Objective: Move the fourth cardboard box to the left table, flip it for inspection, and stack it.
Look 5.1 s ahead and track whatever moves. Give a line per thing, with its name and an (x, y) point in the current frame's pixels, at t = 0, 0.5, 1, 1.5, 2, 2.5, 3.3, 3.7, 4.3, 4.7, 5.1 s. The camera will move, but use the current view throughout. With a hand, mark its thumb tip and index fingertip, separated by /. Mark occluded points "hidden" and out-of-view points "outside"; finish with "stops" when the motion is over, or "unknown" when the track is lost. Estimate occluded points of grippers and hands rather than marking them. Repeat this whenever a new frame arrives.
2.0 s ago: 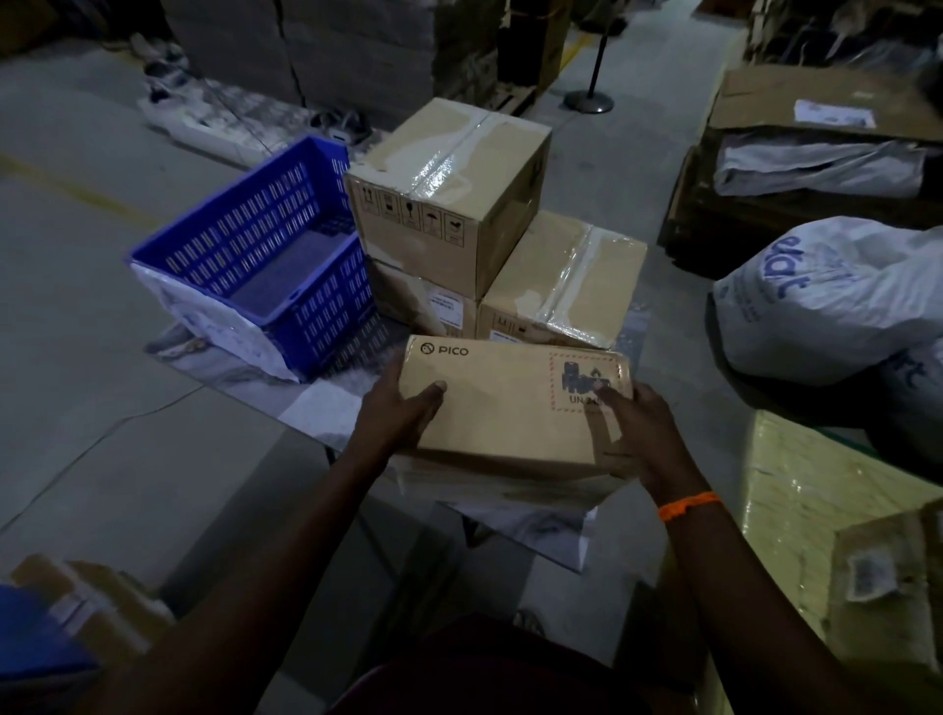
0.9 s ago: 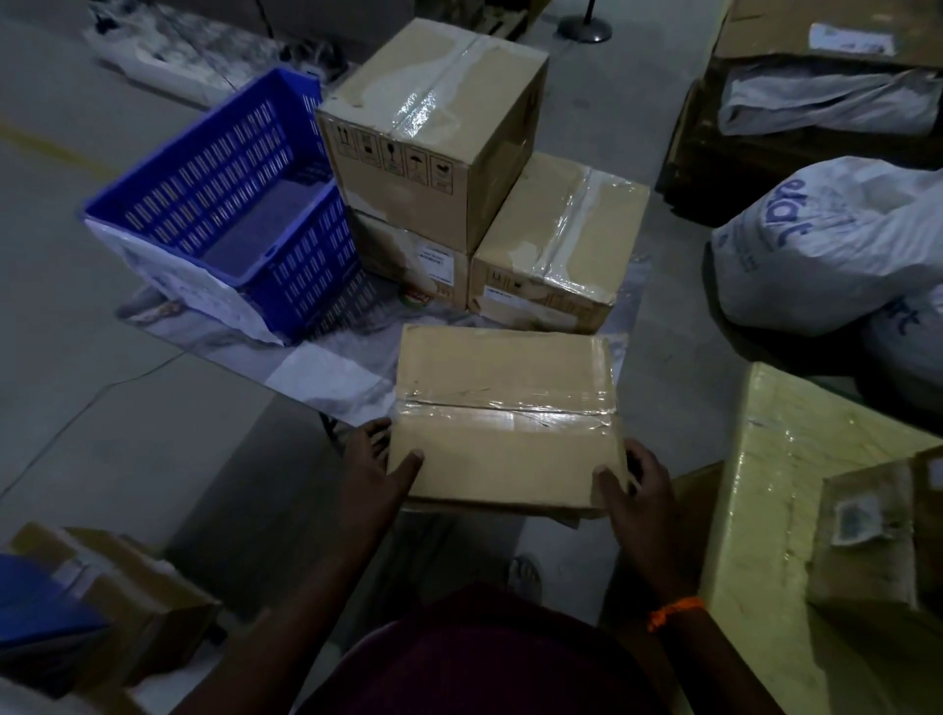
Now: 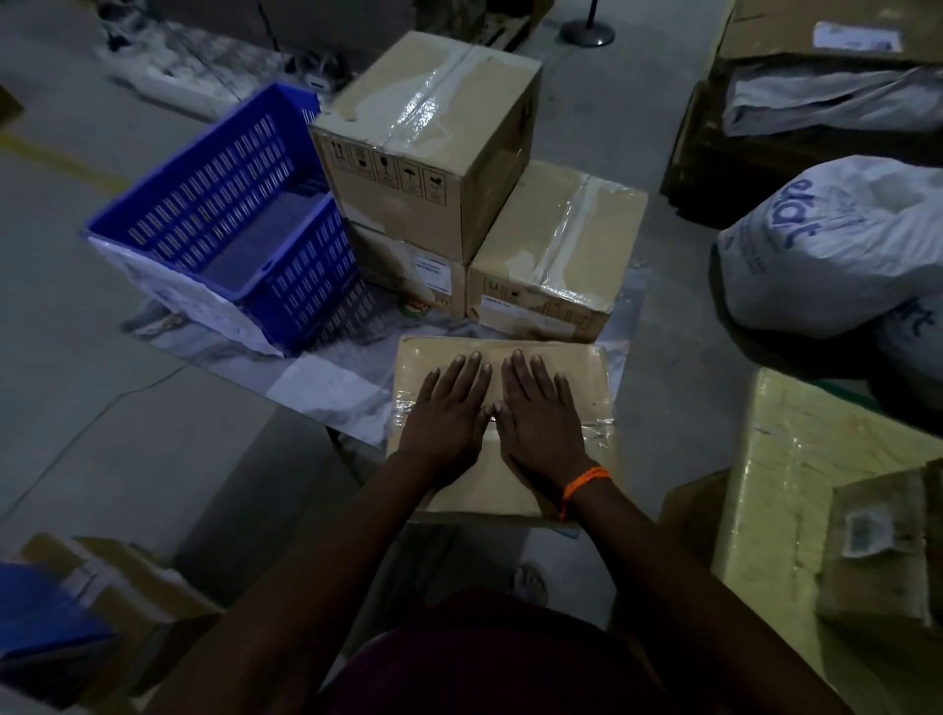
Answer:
light tan PICO cardboard box: (502, 427) (501, 430) (502, 428) (504, 431) (496, 449) (468, 447) (489, 367) (508, 365) (508, 362) (508, 360) (506, 354)
left hand: (487, 410)/(483, 369) (468, 483)/(460, 437) (469, 477)/(462, 431) (483, 422)/(471, 385) (473, 396)/(438, 364) (423, 407)/(421, 367) (403, 387)/(389, 388) (457, 330)/(441, 262) (492, 336)/(493, 290) (464, 379)/(451, 330) (464, 363)/(444, 305)
right hand: (502, 404)/(510, 363) (523, 480)/(534, 434) (530, 482)/(542, 437) (551, 520)/(554, 461) (580, 505)/(599, 502) (536, 409)/(554, 396) (611, 376)/(600, 393) (560, 338)/(599, 283) (508, 332)/(512, 295) (555, 383)/(584, 334) (576, 350)/(583, 316)

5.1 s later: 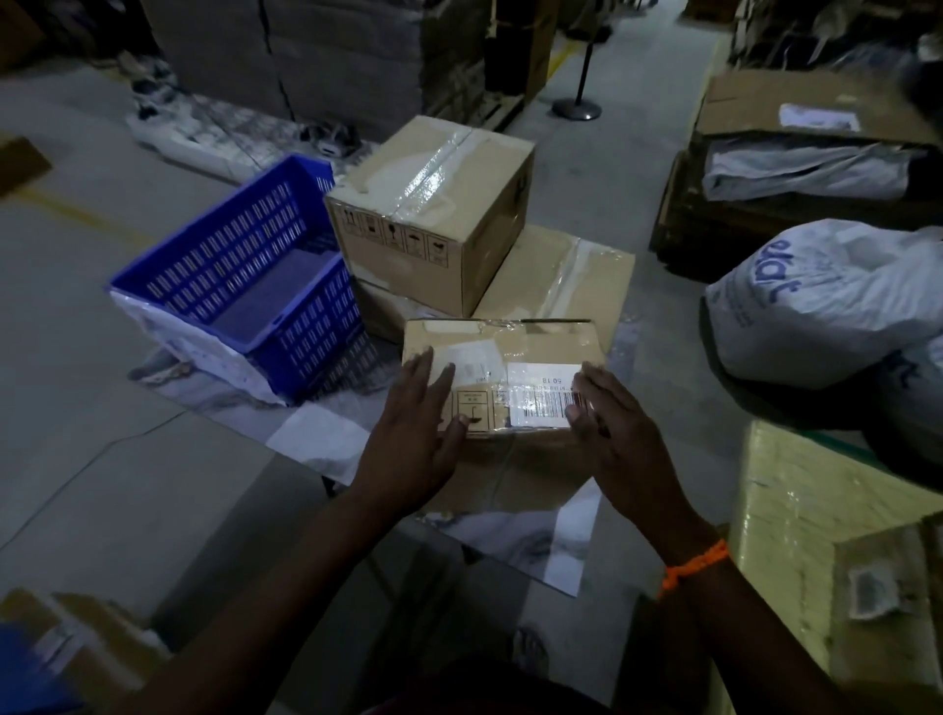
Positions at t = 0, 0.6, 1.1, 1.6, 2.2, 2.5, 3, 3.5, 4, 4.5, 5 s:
light tan PICO cardboard box: (504, 408) (445, 437) (435, 483) (442, 489) (469, 423) (489, 434) (494, 438) (492, 437) (490, 438) (487, 441) (419, 466)
left hand: (464, 417)/(446, 361) (373, 453)/(329, 399) (329, 534)/(343, 525) (380, 440)/(369, 434) (346, 391)/(360, 388) (392, 431)/(383, 429) (468, 418)/(465, 372) (460, 445)/(452, 395) (437, 480)/(438, 430) (423, 518)/(415, 486) (338, 503)/(332, 473)
right hand: (570, 405)/(576, 373) (526, 446)/(545, 389) (559, 512)/(538, 509) (482, 435)/(495, 420) (586, 394)/(574, 416) (604, 449)/(592, 451) (483, 425)/(488, 383) (502, 449)/(504, 404) (553, 493)/(555, 438) (525, 549)/(552, 494) (488, 486)/(499, 447)

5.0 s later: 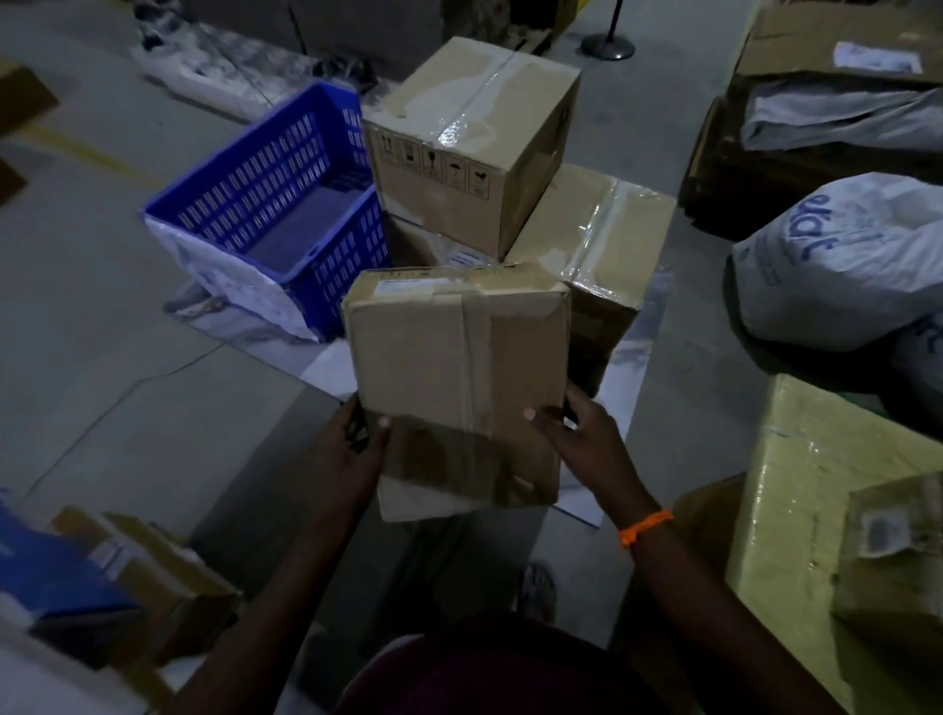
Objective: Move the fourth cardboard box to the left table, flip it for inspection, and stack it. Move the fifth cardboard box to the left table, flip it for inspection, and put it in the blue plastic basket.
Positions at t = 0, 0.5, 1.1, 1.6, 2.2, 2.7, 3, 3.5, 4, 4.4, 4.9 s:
light tan PICO cardboard box: (461, 392) (479, 431) (488, 424) (570, 336) (633, 207) (591, 200) (592, 204) (589, 208) (606, 200) stops
left hand: (386, 422)/(377, 395) (403, 435)/(394, 405) (410, 504)/(406, 451) (443, 445)/(426, 358) (568, 244)/(568, 162) (547, 215)/(532, 143) (523, 208)/(527, 147) (542, 247)/(527, 188) (607, 454)/(601, 407) (736, 523)/(731, 476) outside
right hand: (528, 413)/(538, 379) (528, 429)/(542, 401) (525, 500)/(546, 468) (598, 489)/(641, 443) (710, 253)/(728, 228) (660, 221)/(695, 188) (666, 226)/(705, 197) (639, 290)/(680, 244) (664, 470)/(698, 442) (860, 551)/(910, 529) outside

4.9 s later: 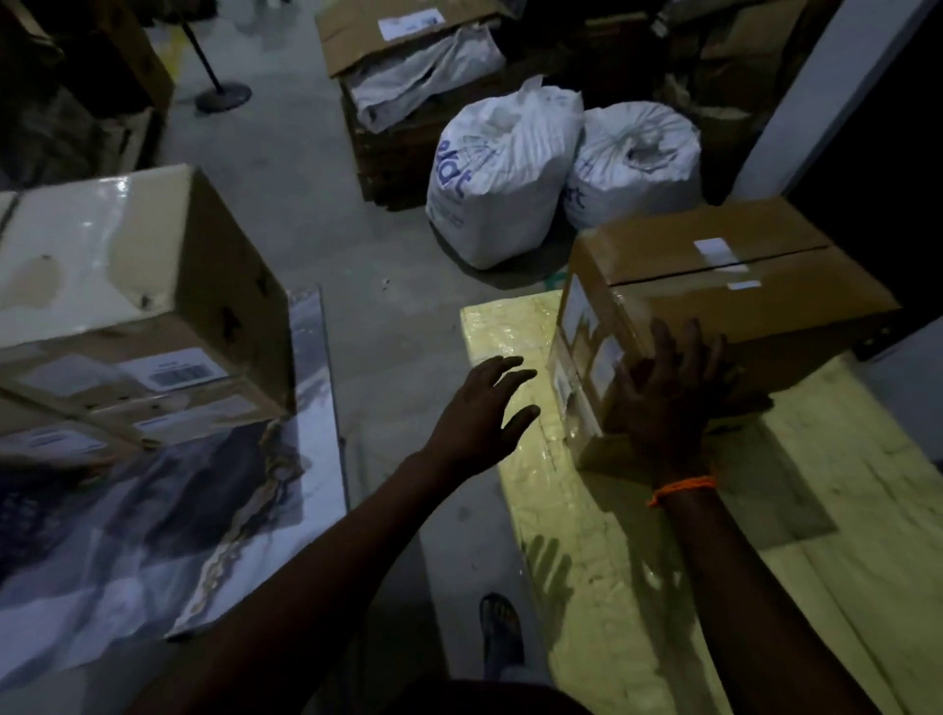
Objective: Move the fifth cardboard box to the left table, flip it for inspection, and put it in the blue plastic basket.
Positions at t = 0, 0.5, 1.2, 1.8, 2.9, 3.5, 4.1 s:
brown cardboard box with hazard labels: (715, 307) (773, 282) (633, 432) outside outside outside outside
left hand: (533, 411)/(529, 375) (644, 256)/(603, 242) (534, 435)/(503, 405) outside outside outside outside
right hand: (622, 363)/(662, 324) (663, 368)/(673, 347) (659, 465)/(734, 437) outside/(221, 638) (121, 571)/(128, 507) (118, 552)/(105, 471) (212, 577)/(191, 522)

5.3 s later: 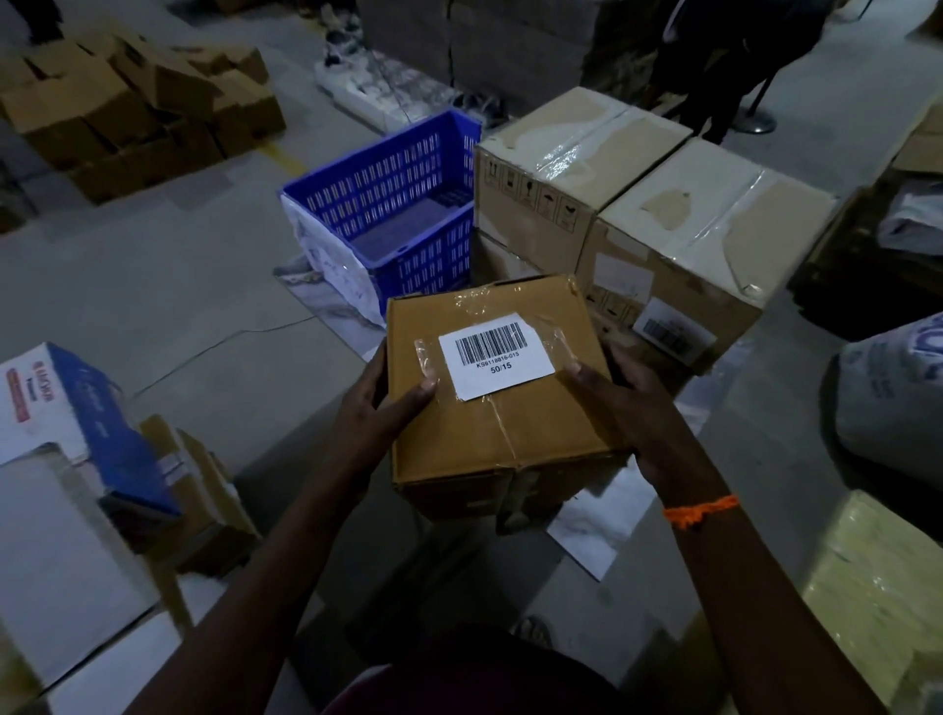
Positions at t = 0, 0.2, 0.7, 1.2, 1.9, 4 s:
brown cardboard box with hazard labels: (501, 398) (488, 381) (511, 417) (513, 436) (517, 437) (423, 425)
left hand: (434, 376)/(400, 328) (419, 401)/(373, 331) (409, 418)/(410, 400) (454, 494)/(428, 463) (463, 390)/(446, 373) (293, 399)/(299, 360)
right hand: (572, 358)/(579, 331) (556, 378)/(575, 324) (639, 433)/(618, 409) (607, 486)/(601, 459) (558, 385)/(559, 372) (495, 337)/(544, 319)

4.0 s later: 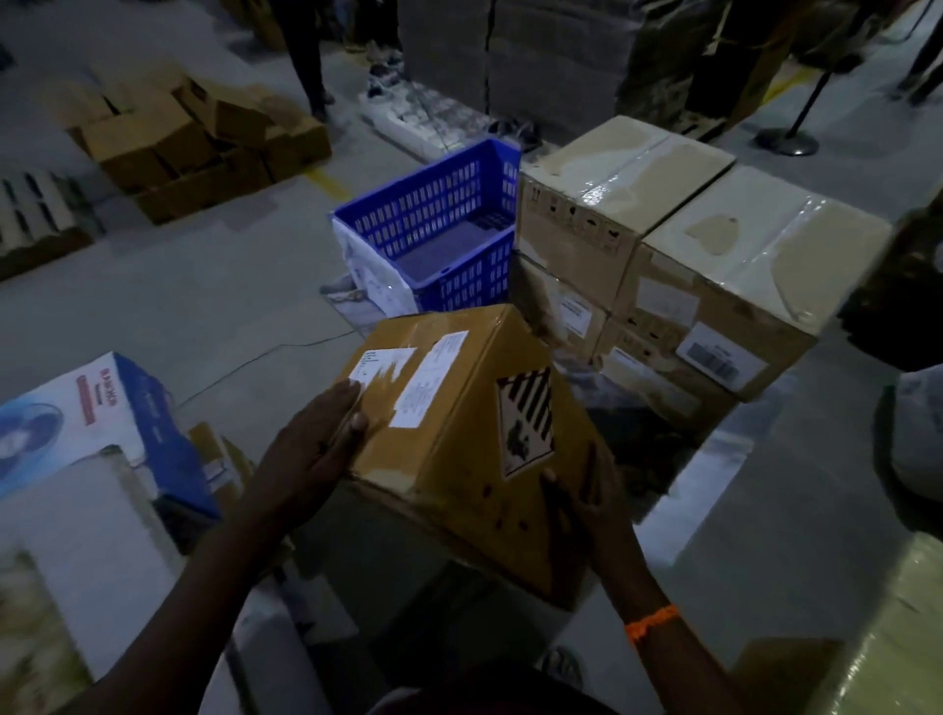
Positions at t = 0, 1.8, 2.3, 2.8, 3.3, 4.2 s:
brown cardboard box with hazard labels: (471, 442) (585, 464) (589, 478) (593, 492) (589, 489) (607, 471)
left hand: (356, 412)/(357, 375) (488, 412)/(476, 390) unknown
right hand: (544, 359)/(589, 342) (697, 453)/(701, 458) unknown

